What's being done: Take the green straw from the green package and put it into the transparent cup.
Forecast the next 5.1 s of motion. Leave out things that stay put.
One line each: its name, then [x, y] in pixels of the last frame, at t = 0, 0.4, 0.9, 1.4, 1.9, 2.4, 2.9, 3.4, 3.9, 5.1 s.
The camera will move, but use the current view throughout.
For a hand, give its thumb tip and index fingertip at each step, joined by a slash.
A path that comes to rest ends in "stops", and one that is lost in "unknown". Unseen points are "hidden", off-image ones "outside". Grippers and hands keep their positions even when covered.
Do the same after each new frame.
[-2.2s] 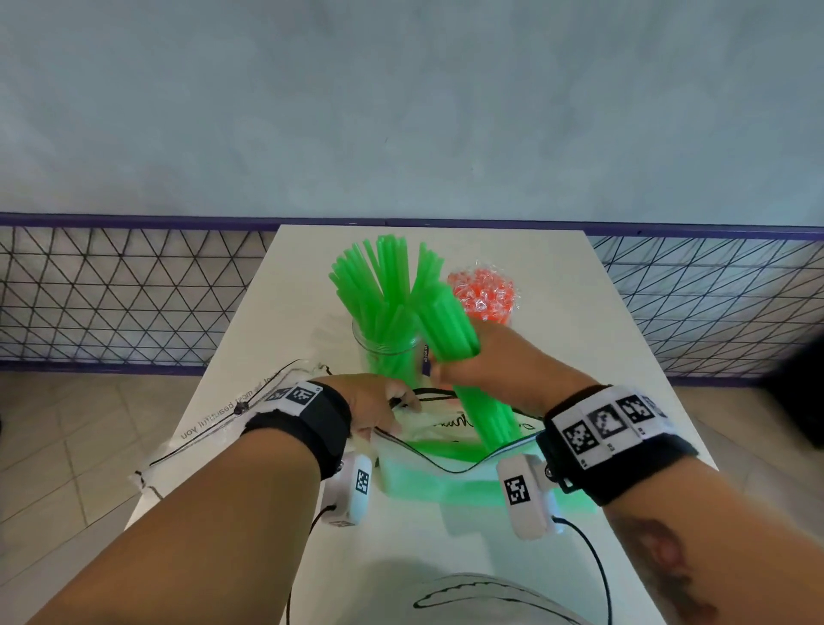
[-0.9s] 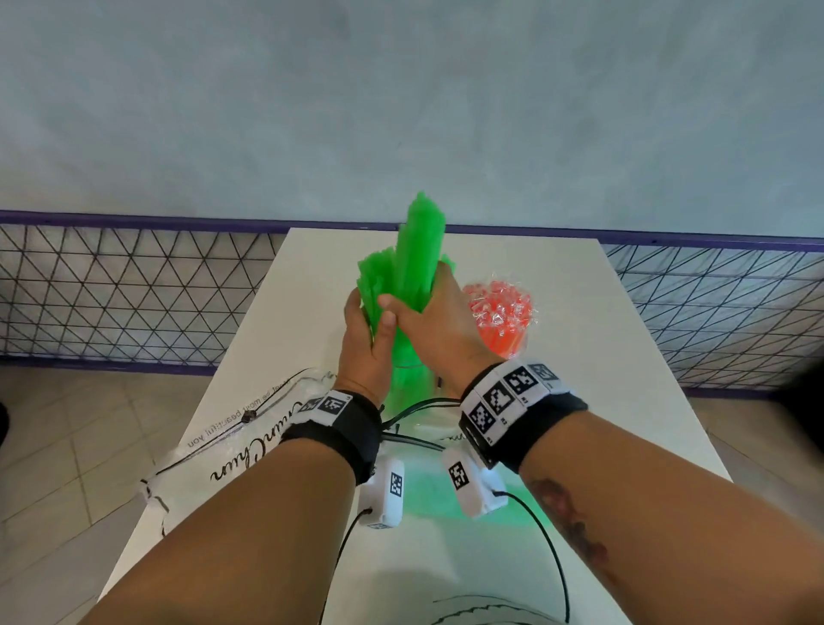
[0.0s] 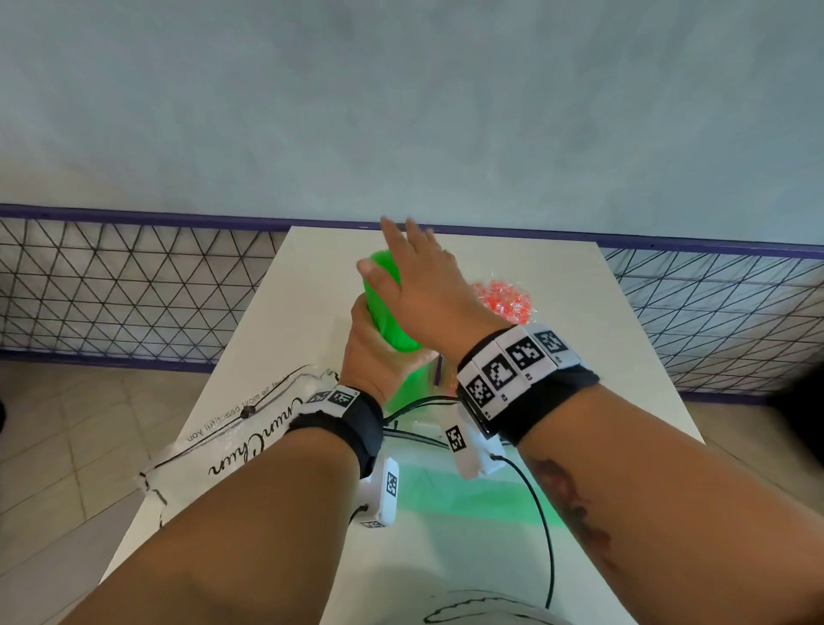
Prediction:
bunch of green straws: hidden hidden hidden hidden [491, 416] [470, 256] [448, 230] [459, 264] [451, 252] hidden
translucent black-edged straw package: [476, 479] [476, 479] [467, 484] [495, 492] [482, 485] [480, 465] stops
left hand: [437, 348]/[384, 294] [438, 352]/[390, 307] [438, 407]/[399, 431] [405, 449]/[426, 432] [403, 438]/[397, 436] [436, 321]/[363, 269] [409, 285]/[399, 278] [404, 291]/[398, 279] [398, 300]/[392, 285] [427, 364]/[398, 295]
right hand: [366, 262]/[390, 224] [380, 244]/[385, 222] [453, 461]/[447, 455] [452, 472]/[443, 461] [442, 404]/[439, 377] [439, 204]/[451, 188] [433, 167]/[451, 161] [470, 195]/[488, 192] [459, 175]/[485, 174] [373, 237]/[390, 191]

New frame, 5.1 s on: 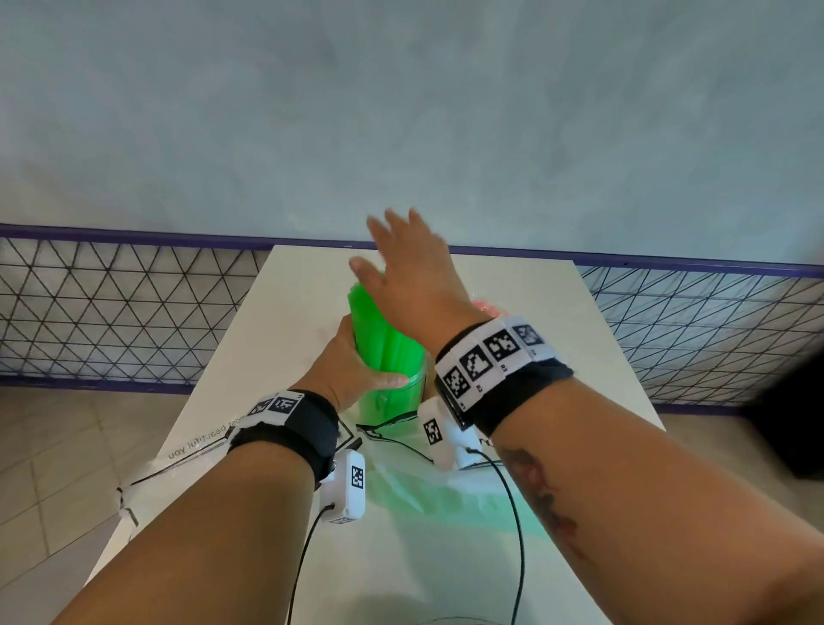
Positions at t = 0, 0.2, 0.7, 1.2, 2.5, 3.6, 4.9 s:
bunch of green straws: hidden hidden hidden hidden [433, 478] [427, 445] [463, 254]
translucent black-edged straw package: [451, 487] [451, 487] [451, 487] [462, 490] [478, 515] [474, 539] [422, 514]
left hand: [409, 384]/[380, 315] [403, 381]/[374, 302] [398, 378]/[373, 329] [395, 418]/[342, 429] [376, 446]/[386, 429] [377, 458]/[373, 467] [392, 343]/[378, 317]
right hand: [354, 260]/[371, 215] [346, 292]/[363, 247] [343, 313]/[369, 262] [416, 436]/[418, 444] [459, 495]/[448, 472] [421, 487]/[420, 465] [427, 253]/[434, 266]

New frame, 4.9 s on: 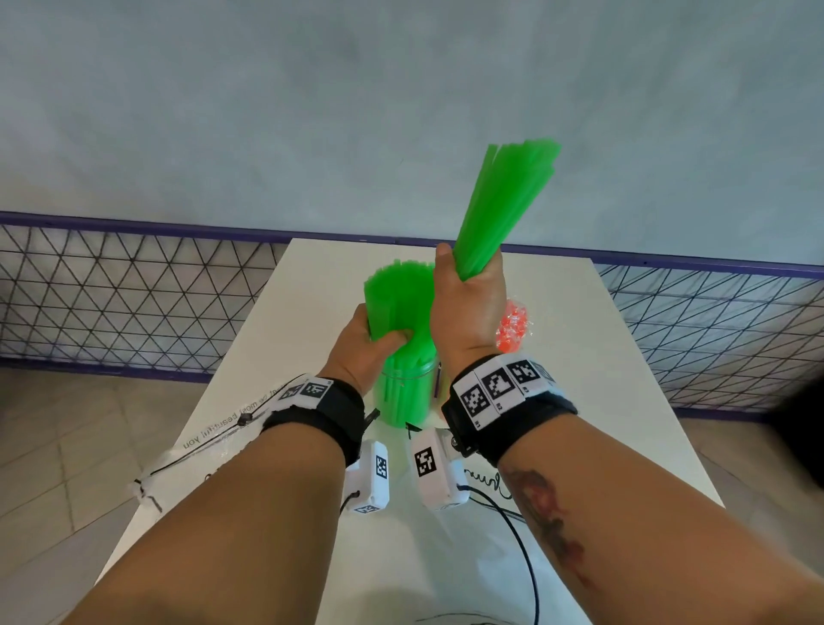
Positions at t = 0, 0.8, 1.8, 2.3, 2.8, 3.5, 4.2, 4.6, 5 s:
bunch of green straws: [482, 245] [468, 242] [457, 252] [448, 263] [431, 282] [427, 274] [435, 256] [412, 263] [421, 263]
transparent cup of green straws: [404, 348] [404, 348] [404, 348] [399, 341] [397, 343] [389, 342] [403, 342] stops
left hand: [408, 334]/[395, 309] [428, 355]/[391, 312] [417, 351]/[391, 316] [432, 346]/[374, 285] [415, 327]/[387, 296] [423, 339]/[376, 294] [435, 323]/[399, 289] [432, 354]/[362, 288] [435, 354]/[372, 288]
right hand: [445, 244]/[453, 257] [437, 243]/[444, 255] [423, 258]/[433, 258] [416, 271]/[425, 265] [404, 289]/[422, 260] [391, 297]/[419, 274] [423, 281]/[436, 247] [431, 285]/[420, 273] [479, 257]/[475, 243]

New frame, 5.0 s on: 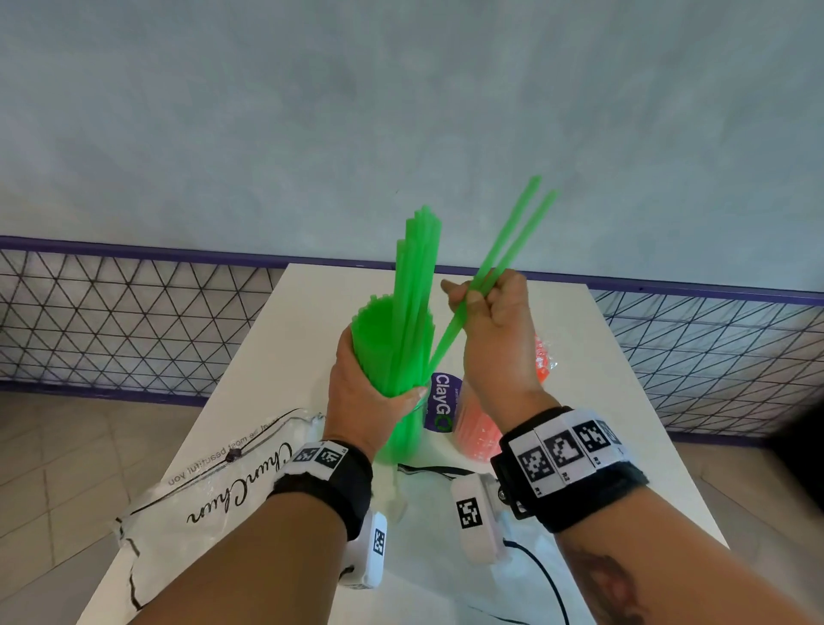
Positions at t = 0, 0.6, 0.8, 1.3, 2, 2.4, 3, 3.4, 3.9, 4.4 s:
bunch of green straws: [415, 299] [418, 299] [422, 300] [431, 310] [431, 307] [428, 309] hidden hidden hidden hidden
transparent cup of green straws: [393, 381] [395, 380] [397, 381] [406, 383] [407, 383] [405, 385] [409, 391] [414, 392] [399, 377] [408, 378]
translucent black-edged straw package: [451, 541] [451, 541] [451, 541] [451, 541] [451, 541] [451, 541] [451, 541] [451, 541] [451, 541] [465, 555]
left hand: [428, 391]/[365, 323] [423, 388]/[368, 326] [429, 398]/[365, 323] [442, 400]/[359, 321] [451, 388]/[376, 323] [442, 400]/[372, 324] [442, 401]/[384, 324] [440, 399]/[373, 329] [429, 365]/[386, 333] [431, 389]/[376, 326]
right hand: [472, 295]/[468, 283] [486, 310]/[490, 303] [487, 322]/[495, 317] [481, 332]/[482, 329] [439, 369]/[441, 387] [418, 201]/[496, 123] [373, 296]/[396, 239] [358, 319]/[376, 283] [392, 325]/[400, 286] [469, 504]/[469, 482]

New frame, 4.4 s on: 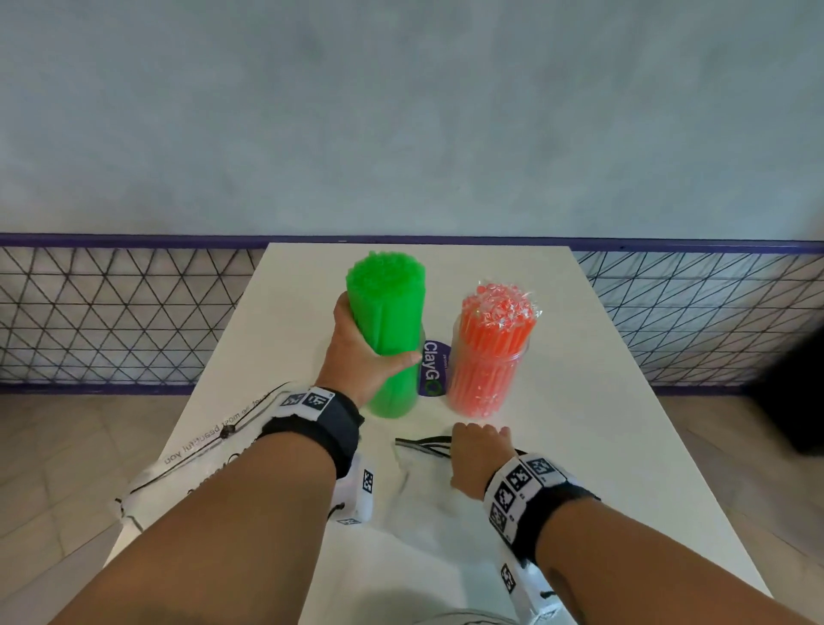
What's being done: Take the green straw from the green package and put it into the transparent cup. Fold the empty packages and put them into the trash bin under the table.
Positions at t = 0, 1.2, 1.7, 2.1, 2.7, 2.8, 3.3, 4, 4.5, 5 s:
transparent cup of green straws: [389, 335] [375, 375] stops
translucent black-edged straw package: [457, 503] [425, 468] [450, 401] [477, 339] [478, 271] [481, 258] [486, 316] [454, 280] [493, 295] [465, 276]
translucent black-edged straw package: [206, 457] [367, 542] [394, 415] [431, 354] [413, 289] [406, 280] [430, 304] [434, 257] [478, 291] [454, 275]
left hand: [417, 351]/[359, 294] [393, 366]/[417, 373] [387, 268]/[411, 264] [456, 340]/[457, 292] [384, 284]/[398, 261] [382, 278]/[416, 255] [427, 238]/[404, 195] [483, 198]/[458, 212] [550, 316]/[506, 288] [414, 195]/[419, 191]
right hand: [461, 460]/[460, 440] [427, 389]/[420, 370] [437, 331]/[429, 310] [508, 259]/[539, 259] [513, 278]/[522, 189] [502, 276]/[476, 217] [471, 263]/[483, 261] [474, 252]/[441, 253] [558, 222]/[432, 276] [451, 284]/[441, 264]

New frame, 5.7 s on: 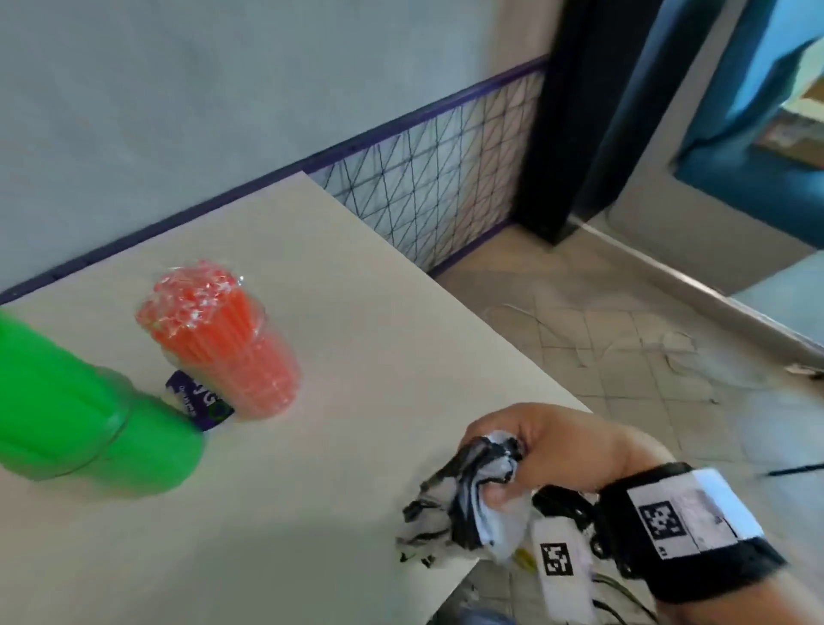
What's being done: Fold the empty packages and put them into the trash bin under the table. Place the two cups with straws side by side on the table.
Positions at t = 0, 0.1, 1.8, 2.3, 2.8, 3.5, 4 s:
transparent cup of green straws: [84, 419] [84, 419] [84, 419] [84, 419] [84, 419] [42, 368] [49, 284]
transparent cup of orange straws: [221, 341] [221, 341] [221, 341] [221, 341] [221, 341] [212, 311] [174, 263]

